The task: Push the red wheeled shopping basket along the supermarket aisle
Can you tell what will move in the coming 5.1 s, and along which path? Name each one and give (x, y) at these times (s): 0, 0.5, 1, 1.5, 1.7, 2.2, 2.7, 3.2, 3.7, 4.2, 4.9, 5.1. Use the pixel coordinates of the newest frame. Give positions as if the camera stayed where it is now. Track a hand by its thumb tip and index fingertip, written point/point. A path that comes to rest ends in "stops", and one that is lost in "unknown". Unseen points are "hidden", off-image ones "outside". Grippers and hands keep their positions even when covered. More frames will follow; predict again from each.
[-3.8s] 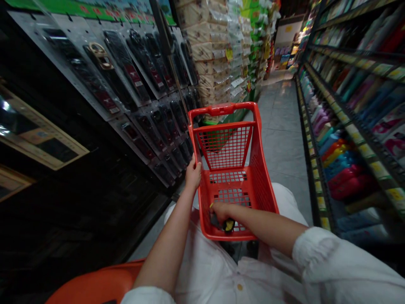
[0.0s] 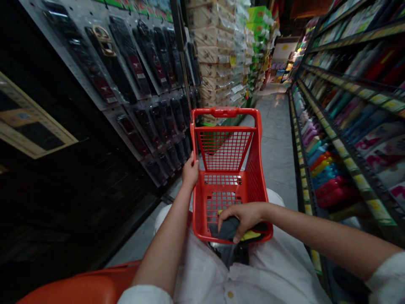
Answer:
red wheeled shopping basket: (227, 177) (225, 176) (226, 176) (224, 174) (218, 172) (216, 174) (224, 174) (230, 170) (223, 176) (220, 184) (220, 180) (218, 179)
gray and yellow cleaning cloth: (234, 231) (239, 231) (250, 232) (257, 228) (227, 226) (241, 223) (249, 182) (266, 176) (253, 172) (240, 149) (243, 156) (246, 164)
left hand: (197, 160)/(196, 151) (197, 160)/(196, 151) (199, 160)/(197, 151) (196, 157)/(195, 148) (193, 155)/(190, 146) (191, 183)/(186, 168) (229, 207)/(228, 202) (234, 193)/(223, 182) (240, 211)/(223, 197) (246, 226)/(227, 211) (229, 194)/(224, 201) (228, 194)/(223, 201)
right hand: (235, 253)/(219, 236) (237, 252)/(223, 237) (249, 249)/(231, 229) (254, 243)/(237, 227) (221, 239)/(210, 220) (234, 232)/(227, 222) (254, 192)/(253, 196) (270, 184)/(270, 186) (258, 181)/(259, 180) (241, 162)/(241, 161) (247, 166)/(247, 167) unknown

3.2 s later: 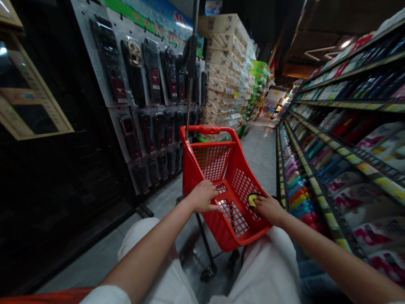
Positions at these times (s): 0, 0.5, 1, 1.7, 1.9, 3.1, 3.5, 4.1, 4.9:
red wheeled shopping basket: (221, 190) (216, 195) (212, 203) (212, 198) stops
gray and yellow cleaning cloth: (254, 201) (242, 196) (233, 171) (236, 178) (237, 186) (246, 256) (244, 248) (247, 257) (251, 194)
left hand: (223, 214)/(214, 201) (228, 234)/(212, 217) (232, 251)/(214, 232) (219, 215)/(212, 221) (218, 213)/(212, 221) (217, 218)/(210, 226) (217, 218)/(209, 225) (217, 218)/(209, 225) (224, 212)/(214, 216)
right hand: (257, 210)/(256, 213) (246, 205)/(246, 205) (233, 183)/(232, 182) (238, 189)/(237, 189) unknown

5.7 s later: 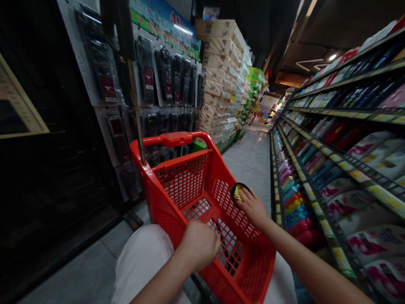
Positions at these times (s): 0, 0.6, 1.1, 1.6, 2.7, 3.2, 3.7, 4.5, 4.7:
gray and yellow cleaning cloth: (239, 193) (214, 167) (208, 197) (219, 208) (245, 224) (246, 229) (224, 176) (229, 219) (231, 202)
left hand: (219, 235)/(208, 243) (224, 254)/(212, 257) (225, 261)/(215, 257) (221, 250)/(213, 255) (221, 245)/(211, 252) (220, 245)/(210, 251) (220, 247)/(211, 255) stops
right hand: (240, 204)/(235, 202) (209, 179)/(207, 174) (203, 201)/(202, 197) (216, 216)/(214, 215) (249, 235)/(248, 237) (252, 240)/(252, 244) (221, 189)/(219, 189) (232, 230)/(231, 232) (234, 214)/(234, 215)

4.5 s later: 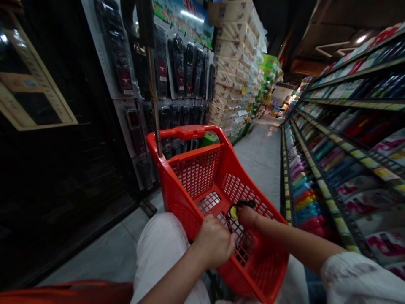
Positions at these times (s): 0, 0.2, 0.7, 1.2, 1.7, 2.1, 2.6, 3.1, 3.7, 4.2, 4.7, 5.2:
red wheeled shopping basket: (216, 209) (217, 209) (220, 209) (220, 211) (216, 208) (220, 210) (218, 211) (216, 208) (226, 204) (224, 192) (224, 188) (216, 184)
gray and yellow cleaning cloth: (239, 210) (242, 194) (237, 158) (239, 163) (233, 149) (239, 162) (255, 186) (232, 148) (251, 178) (244, 180) (248, 186) (252, 194)
left hand: (234, 236)/(225, 242) (233, 235)/(225, 241) (232, 240)/(223, 244) (231, 238)/(222, 243) (230, 243)/(222, 245) (230, 235)/(223, 240) (228, 240)/(219, 244) (228, 246)/(221, 247) (221, 224)/(220, 226) (214, 205)/(200, 183) (210, 196)/(200, 173) (198, 184)/(190, 165)
right hand: (242, 221)/(241, 223) (245, 206)/(245, 207) (231, 168)/(230, 167) (234, 171)/(228, 169) (229, 156)/(223, 148) (237, 170)/(230, 156) (254, 195)/(245, 181) (227, 153)/(222, 145) (252, 190)/(241, 183) (241, 190)/(236, 189) unknown

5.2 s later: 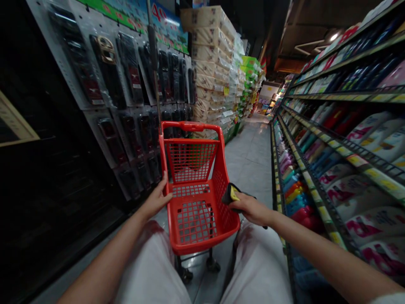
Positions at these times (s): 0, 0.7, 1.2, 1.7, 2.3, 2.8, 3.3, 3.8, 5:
red wheeled shopping basket: (196, 189) (202, 187) (191, 185) (180, 189) (209, 181) (204, 185) (197, 183) hidden (193, 187)
gray and yellow cleaning cloth: (232, 195) (232, 178) (221, 186) (215, 174) (247, 175) (247, 172) (248, 171) (274, 151) (261, 155)
left hand: (176, 191)/(169, 172) (184, 189)/(176, 171) (197, 199)/(194, 202) (209, 233)/(204, 236) (191, 209)/(181, 214) (180, 205)/(169, 215) (202, 196)/(192, 203) unknown
right hand: (239, 211)/(227, 212) (232, 187)/(226, 189) (218, 197)/(213, 199) (214, 181)/(210, 178) (246, 174)/(238, 170) (245, 179)/(235, 175) (241, 179)/(232, 173) (271, 151)/(274, 138) (257, 156)/(254, 148)

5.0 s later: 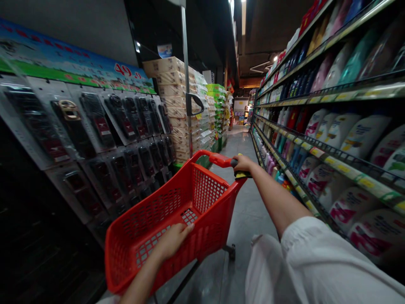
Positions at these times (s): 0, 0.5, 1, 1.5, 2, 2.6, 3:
red wheeled shopping basket: (177, 223) (181, 220) (183, 215) (183, 217) (188, 208) (185, 208) (183, 208)
gray and yellow cleaning cloth: (240, 169) (239, 179) (219, 195) (241, 168) (235, 189) (230, 183) (225, 191)
left hand: (194, 224)/(187, 239) (198, 218)/(193, 233) (203, 217)/(195, 231) (202, 217)/(194, 232) (206, 208)/(202, 224) stops
right hand: (236, 171)/(232, 164) (235, 175)/(236, 172) (218, 202)/(216, 192) (243, 159)/(245, 157) (237, 185)/(241, 180) (227, 186)/(230, 175) (224, 199)/(220, 185)

